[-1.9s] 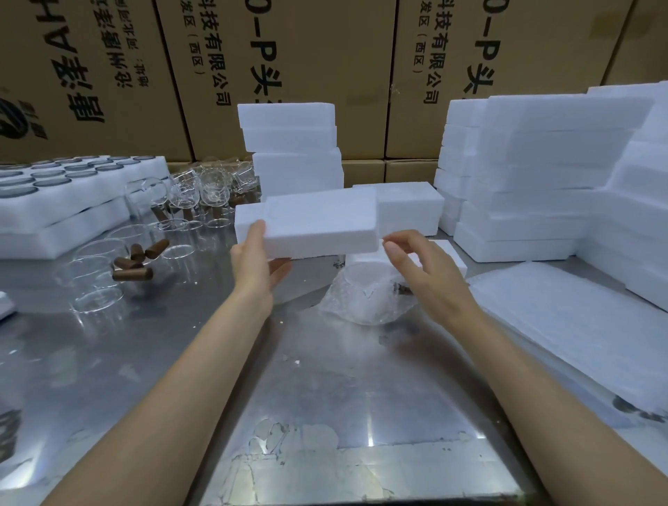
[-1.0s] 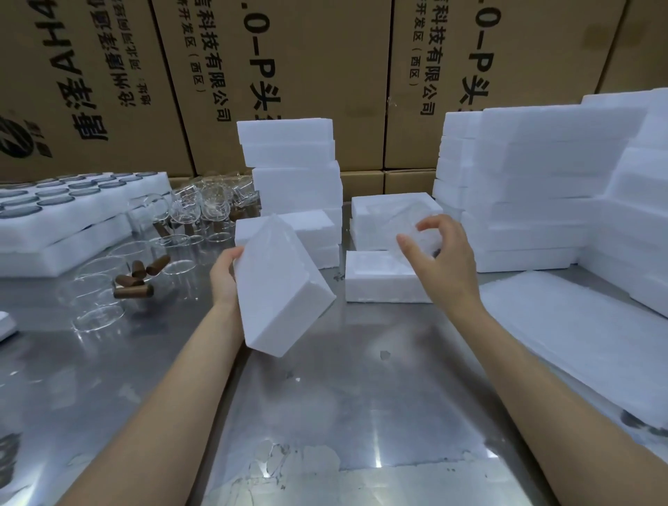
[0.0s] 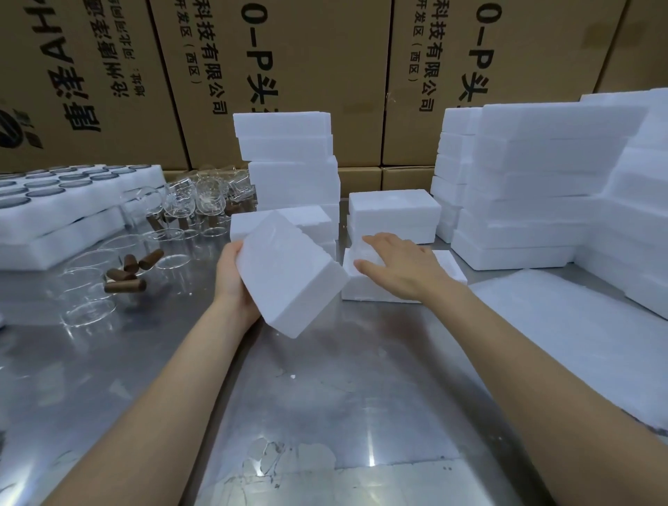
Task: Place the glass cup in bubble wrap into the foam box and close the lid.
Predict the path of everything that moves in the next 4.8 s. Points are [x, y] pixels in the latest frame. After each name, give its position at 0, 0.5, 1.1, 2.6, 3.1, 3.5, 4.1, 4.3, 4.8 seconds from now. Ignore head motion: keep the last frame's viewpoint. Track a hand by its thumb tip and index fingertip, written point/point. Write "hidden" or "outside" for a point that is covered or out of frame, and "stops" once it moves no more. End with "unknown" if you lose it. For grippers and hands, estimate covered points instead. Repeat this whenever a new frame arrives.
white foam box lid: [290, 273] [302, 232] [400, 233] [397, 252] [399, 252] [395, 237] [403, 156] [399, 152] [395, 162]
white foam box base: [397, 284] [397, 284] [397, 284] [399, 292] [402, 294] [399, 275] [401, 193] [397, 186] [391, 187]
bubble-wrapped glass cup: [364, 257] [378, 260] hidden hidden hidden hidden hidden hidden hidden
left hand: [256, 241]/[267, 245] [249, 235]/[259, 246] [317, 228]/[348, 227] [339, 242]/[354, 266] [363, 237]/[361, 255] [366, 231]/[367, 238] [371, 147]/[378, 167] [365, 164]/[366, 176] [367, 193]/[362, 182]
right hand: [357, 257]/[363, 232] [426, 212]/[410, 204] [455, 220]/[449, 203] [442, 244]/[442, 255] [448, 246]/[449, 257] [445, 230]/[444, 238] [417, 157]/[416, 185] [408, 147]/[406, 174] [400, 149]/[406, 184]

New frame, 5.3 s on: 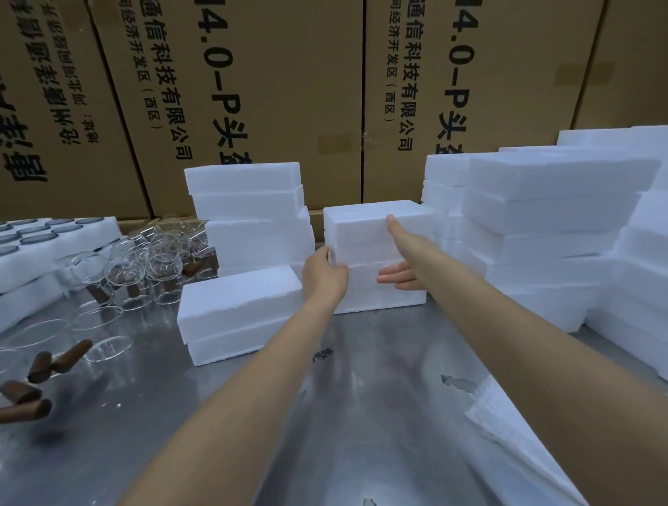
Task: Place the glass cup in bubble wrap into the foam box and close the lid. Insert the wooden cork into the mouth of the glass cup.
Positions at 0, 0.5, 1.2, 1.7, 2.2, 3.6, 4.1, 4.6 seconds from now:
white two-piece foam box: [240, 313] [240, 313] [240, 313] [243, 315] [258, 332] [359, 385] stops
glass cup with wooden handle: outside outside outside outside outside outside outside [243, 421]
left hand: [341, 259]/[337, 249] [329, 259]/[325, 256] [292, 327]/[267, 285] [213, 324]/[165, 316] [240, 343]/[212, 325] [87, 414]/[94, 367] [40, 418]/[71, 386] [322, 434]/[328, 421]
right hand: [391, 213]/[392, 247] [392, 282]/[408, 293] [372, 325]/[375, 322] [300, 330]/[315, 299] [317, 347]/[339, 311] [431, 376]/[451, 342] [430, 372]/[450, 343] [438, 371]/[464, 348]

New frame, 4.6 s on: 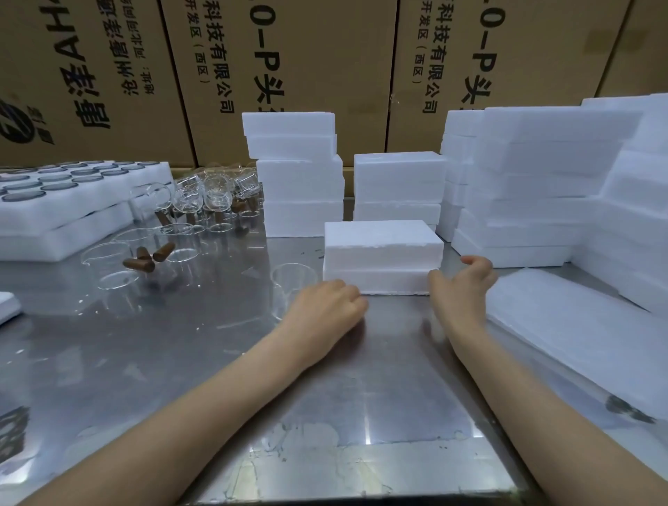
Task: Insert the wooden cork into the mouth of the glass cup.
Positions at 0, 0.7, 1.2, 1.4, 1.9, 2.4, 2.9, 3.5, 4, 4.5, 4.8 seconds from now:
glass cup with wooden handle: [294, 291] [352, 293] [361, 297] [359, 302] [362, 267] [361, 272] [402, 259] [380, 271] [385, 265] [376, 268] [388, 250]
left hand: [351, 303]/[354, 300] [415, 303]/[423, 299] [386, 283]/[384, 265] [387, 281]/[385, 267] [397, 275]/[376, 234] [359, 232]/[367, 230] [389, 267]/[395, 230] [402, 276]/[384, 242] [403, 252]/[390, 229] [376, 235]/[380, 259] [368, 224]/[389, 243]
right hand: [439, 273]/[462, 259] [416, 269]/[416, 291] [385, 275]/[377, 308] [385, 277]/[377, 303] [396, 263]/[385, 275] [396, 261]/[386, 271] [438, 243]/[427, 251] [419, 248]/[409, 263] [425, 242]/[409, 259] [402, 251]/[412, 275] [423, 239]/[414, 265]

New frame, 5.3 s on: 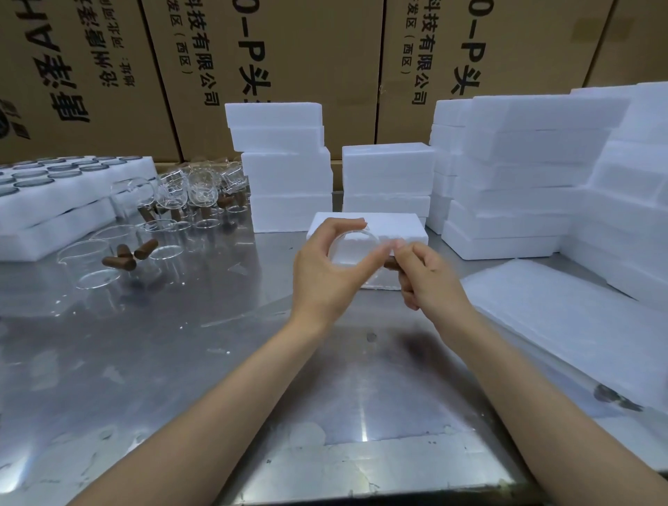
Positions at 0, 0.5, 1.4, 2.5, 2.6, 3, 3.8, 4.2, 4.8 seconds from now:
glass cup with wooden handle: [357, 256] [386, 253] [369, 261] [362, 247] [363, 245] [368, 242] [369, 227] [371, 237] [392, 223]
left hand: [391, 242]/[369, 227] [382, 235]/[385, 218] [401, 266]/[373, 235] [370, 244]/[362, 240] [376, 247]/[365, 234] [375, 258]/[367, 226] [387, 271]/[341, 201] [377, 260]/[351, 207] [386, 256]/[349, 191]
right hand: [394, 237]/[399, 266] [419, 254]/[427, 266] [406, 265]/[411, 274] [386, 252]/[391, 277] [383, 250]/[394, 282] [395, 249]/[410, 280] [425, 225]/[414, 232] [429, 221]/[413, 227] [414, 227]/[373, 242]

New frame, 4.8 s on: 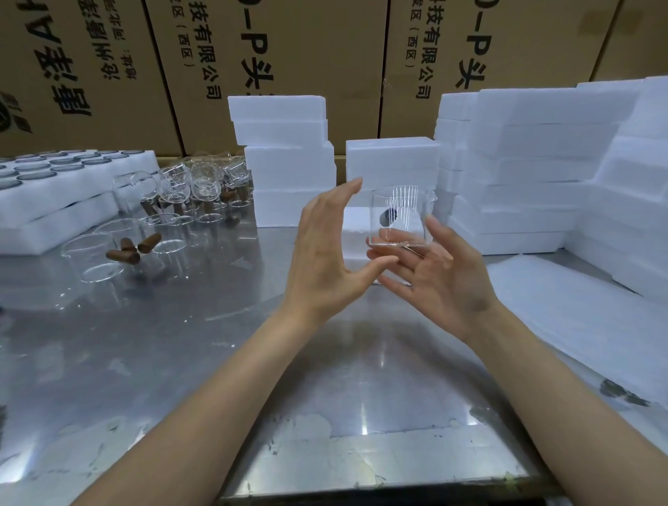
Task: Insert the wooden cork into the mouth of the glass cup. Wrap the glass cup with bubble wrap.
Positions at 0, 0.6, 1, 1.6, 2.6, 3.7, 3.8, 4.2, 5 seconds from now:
glass cup with wooden handle: [399, 217] [388, 229] [400, 219] [404, 218] [400, 219] [395, 271] [396, 276] [394, 283] [396, 284]
left hand: [391, 250]/[355, 185] [371, 249]/[372, 197] [386, 243]/[354, 181] [394, 247]/[370, 196] [404, 262]/[368, 192] [392, 272]/[379, 242] [391, 280]/[382, 250] [386, 291]/[379, 263] [391, 285]/[380, 254]
right hand: [421, 220]/[379, 236] [401, 230]/[383, 226] [413, 229]/[396, 228] [432, 220]/[381, 229] [421, 220]/[381, 229] [437, 251]/[418, 259] [438, 258]/[417, 265] [441, 261]/[427, 275] [486, 261]/[489, 269]

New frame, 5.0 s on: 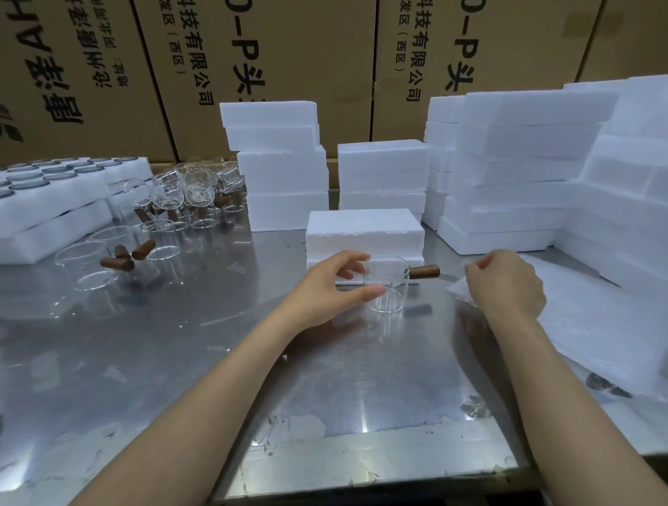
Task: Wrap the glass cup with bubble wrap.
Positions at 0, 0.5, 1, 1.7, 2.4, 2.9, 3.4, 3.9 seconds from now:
glass cup with wooden handle: [387, 285] [380, 285] [380, 285] [380, 285] [359, 274] [362, 240] [361, 238] [354, 244]
bubble wrap sheet: [569, 316] [452, 211] [371, 267] [231, 106] [337, 212] [339, 214] [334, 225] [343, 227]
left hand: [383, 286]/[372, 256] [364, 222]/[378, 253] [359, 246]/[354, 238] [260, 171]/[245, 143] [338, 232]/[336, 214] [328, 220]/[340, 209] [329, 226]/[333, 222] [343, 210]/[347, 203]
right hand: [476, 261]/[479, 268] [384, 233]/[379, 237] [391, 233]/[383, 239] [436, 239]/[431, 249] [384, 249]/[392, 271] [401, 231]/[388, 241] [394, 236]/[387, 238] [384, 236]/[384, 238]

